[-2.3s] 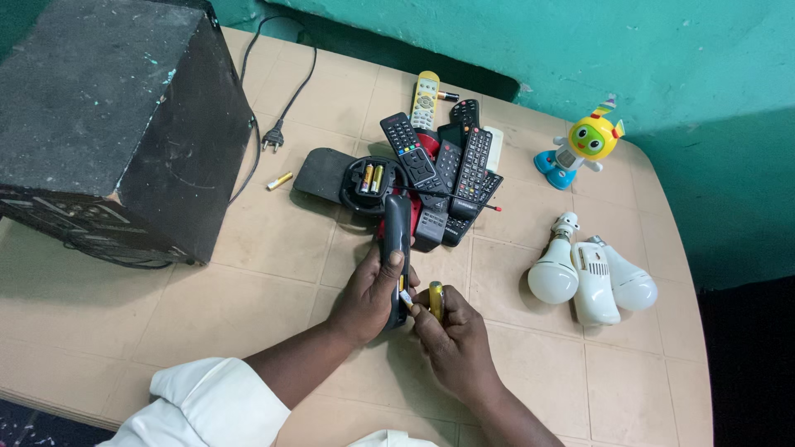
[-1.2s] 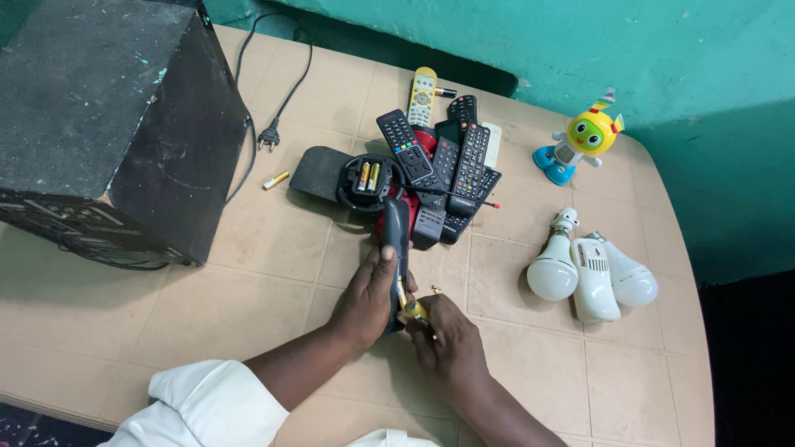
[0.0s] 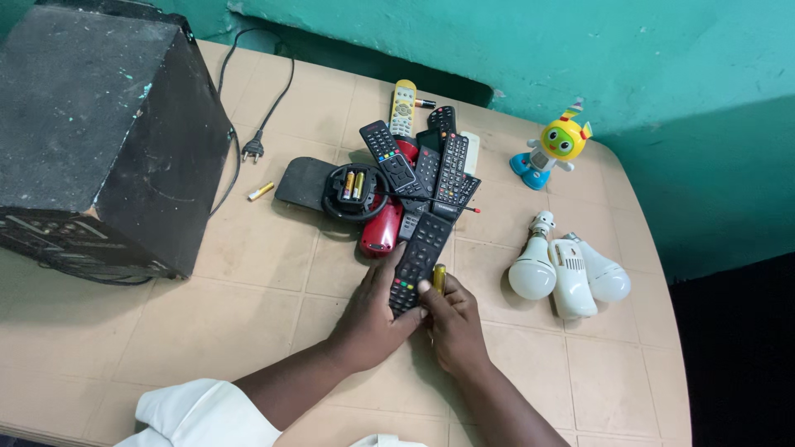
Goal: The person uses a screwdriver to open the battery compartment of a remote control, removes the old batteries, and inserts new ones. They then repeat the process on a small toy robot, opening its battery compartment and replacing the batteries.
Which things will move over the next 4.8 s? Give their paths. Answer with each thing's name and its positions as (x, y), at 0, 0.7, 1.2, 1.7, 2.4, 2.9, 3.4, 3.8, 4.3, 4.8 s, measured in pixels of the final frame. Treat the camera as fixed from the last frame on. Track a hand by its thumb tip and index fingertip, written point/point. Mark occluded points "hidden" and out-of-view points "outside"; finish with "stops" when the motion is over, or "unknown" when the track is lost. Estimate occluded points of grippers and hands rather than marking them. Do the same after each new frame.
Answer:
black remote control with colored buttons: (419, 263) (430, 269) (430, 279) (391, 311) (371, 327) (373, 333) (371, 334) (371, 331) (371, 324) (370, 322)
yellow-handled screwdriver: (439, 282) (450, 277) (452, 278) (415, 303) (401, 322) (401, 330) (397, 330) (397, 328) (406, 320) (403, 314)
left hand: (421, 311)/(400, 241) (422, 323)/(419, 252) (423, 333)/(425, 259) (343, 263)/(390, 238) (317, 268)/(388, 263) (317, 282)/(390, 267) (316, 287)/(386, 258) (319, 304)/(389, 263) (308, 280)/(371, 254) (307, 284)/(376, 254)
right hand: (424, 284)/(418, 286) (441, 288)/(433, 279) (439, 293)/(432, 285) (409, 319)/(409, 317) (397, 338)/(390, 334) (396, 346)/(390, 323) (393, 347)/(389, 329) (393, 345)/(393, 336) (395, 341)/(381, 333) (396, 337)/(384, 333)

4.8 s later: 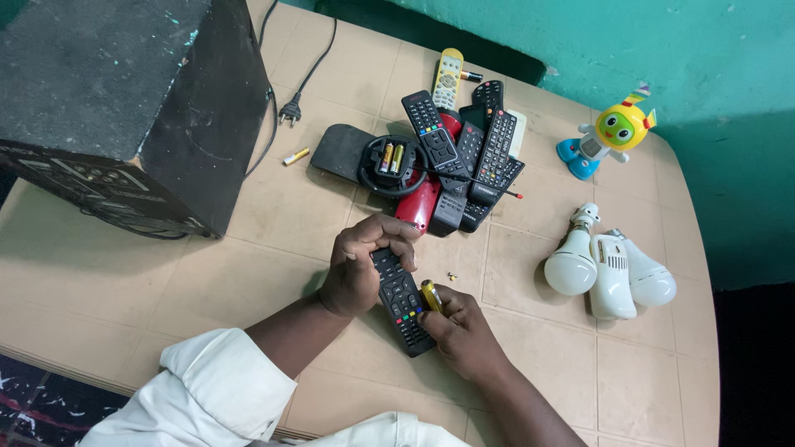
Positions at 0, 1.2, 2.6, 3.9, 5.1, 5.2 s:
black remote control with colored buttons: (401, 302) (403, 308) (405, 310) (429, 265) (421, 261) (420, 261)
yellow-handled screwdriver: (432, 298) (429, 302) (429, 304) (452, 284) (448, 279) (447, 278)
left hand: (347, 257)/(414, 234) (354, 258)/(417, 241) (359, 260)/(418, 241) (434, 275)/(441, 247) (428, 273)/(433, 222) (427, 274)/(431, 220)
right hand: (423, 320)/(411, 315) (421, 318)/(412, 318) (420, 320)/(412, 318) (436, 290)/(428, 284) (427, 296)/(425, 260) (428, 300)/(425, 261)

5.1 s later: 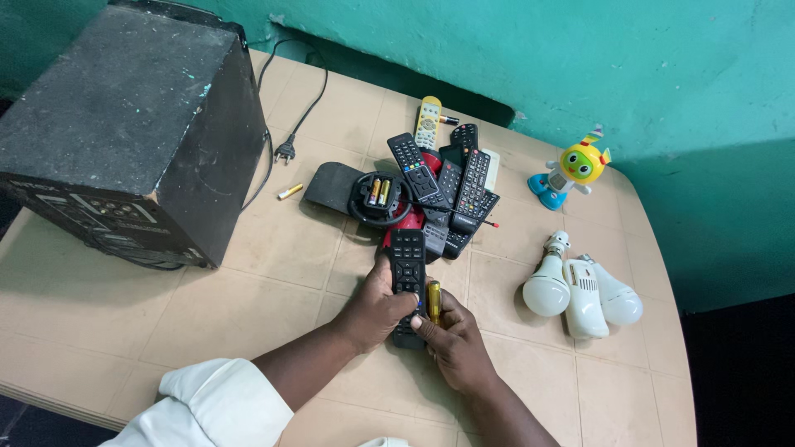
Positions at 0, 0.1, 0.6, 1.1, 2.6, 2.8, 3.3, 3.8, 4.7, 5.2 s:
left hand: (415, 296)/(417, 249) (413, 297)/(416, 247) (408, 292)/(411, 254) (409, 290)/(410, 256) (407, 286)/(412, 259) (400, 281)/(421, 247) (406, 285)/(426, 248) (400, 283)/(416, 248) (402, 281)/(423, 258) (404, 289)/(427, 262)
right hand: (414, 319)/(412, 284) (415, 323)/(412, 286) (405, 324)/(404, 297) (400, 330)/(396, 297) (403, 328)/(401, 301) (411, 321)/(408, 294) (412, 319)/(410, 294) (410, 321)/(405, 294) (412, 320)/(408, 294) (417, 325)/(414, 297)

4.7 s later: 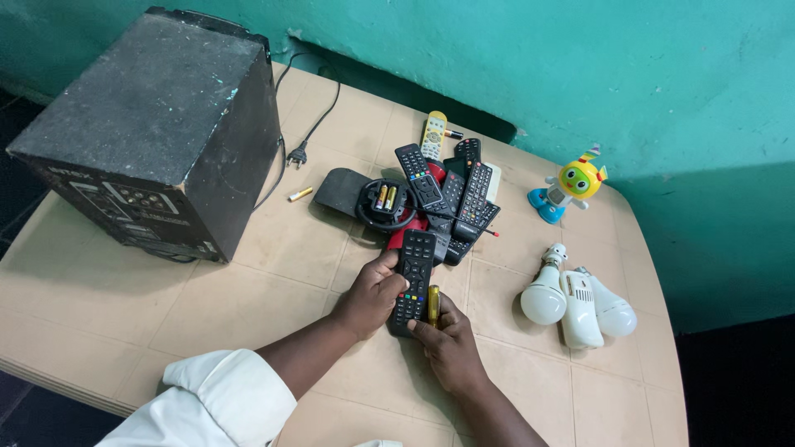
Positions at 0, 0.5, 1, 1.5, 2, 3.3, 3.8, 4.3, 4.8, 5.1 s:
black remote control with colored buttons: (412, 283) (420, 285) (415, 283) (413, 283) (408, 281) (426, 274) (419, 277) (415, 277) (422, 280) (411, 294)
left hand: (404, 284)/(425, 262) (405, 291)/(428, 266) (412, 286)/(427, 269) (406, 290)/(417, 276) (405, 283)/(415, 272) (413, 288)/(427, 268) (411, 289)/(423, 269) (408, 292)/(419, 268) (414, 291)/(424, 260) (388, 238)/(411, 227)

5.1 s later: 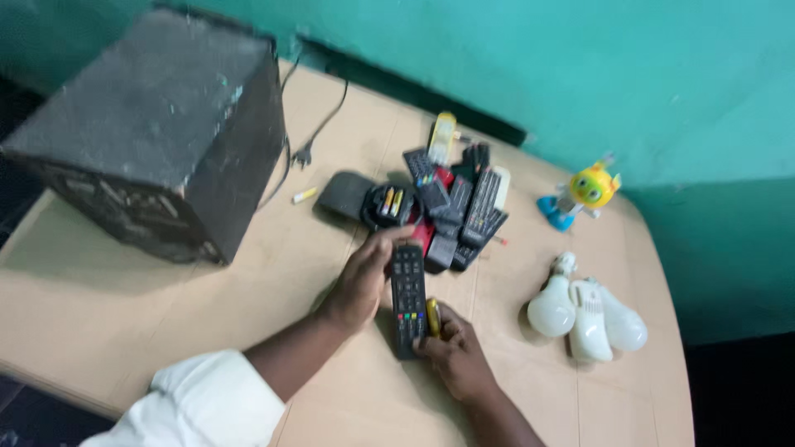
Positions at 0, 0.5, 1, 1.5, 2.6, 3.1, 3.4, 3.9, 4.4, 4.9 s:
black remote control with colored buttons: (409, 300) (401, 325) stops
yellow-handled screwdriver: (434, 318) (424, 320) (423, 322) (423, 323) (422, 327) stops
left hand: (386, 244)/(410, 230) (372, 249)/(411, 258) (365, 266)/(409, 277) (375, 270)/(415, 275) (366, 268)/(420, 275) (368, 271)/(419, 276) (374, 285)/(415, 279) (365, 292)/(423, 283) stops
right hand: (415, 342)/(408, 310) (414, 334)/(406, 328) (411, 337)/(406, 336) (414, 341)/(405, 340) (409, 345)/(401, 339) (410, 346)/(402, 342) (408, 347)/(401, 340) stops

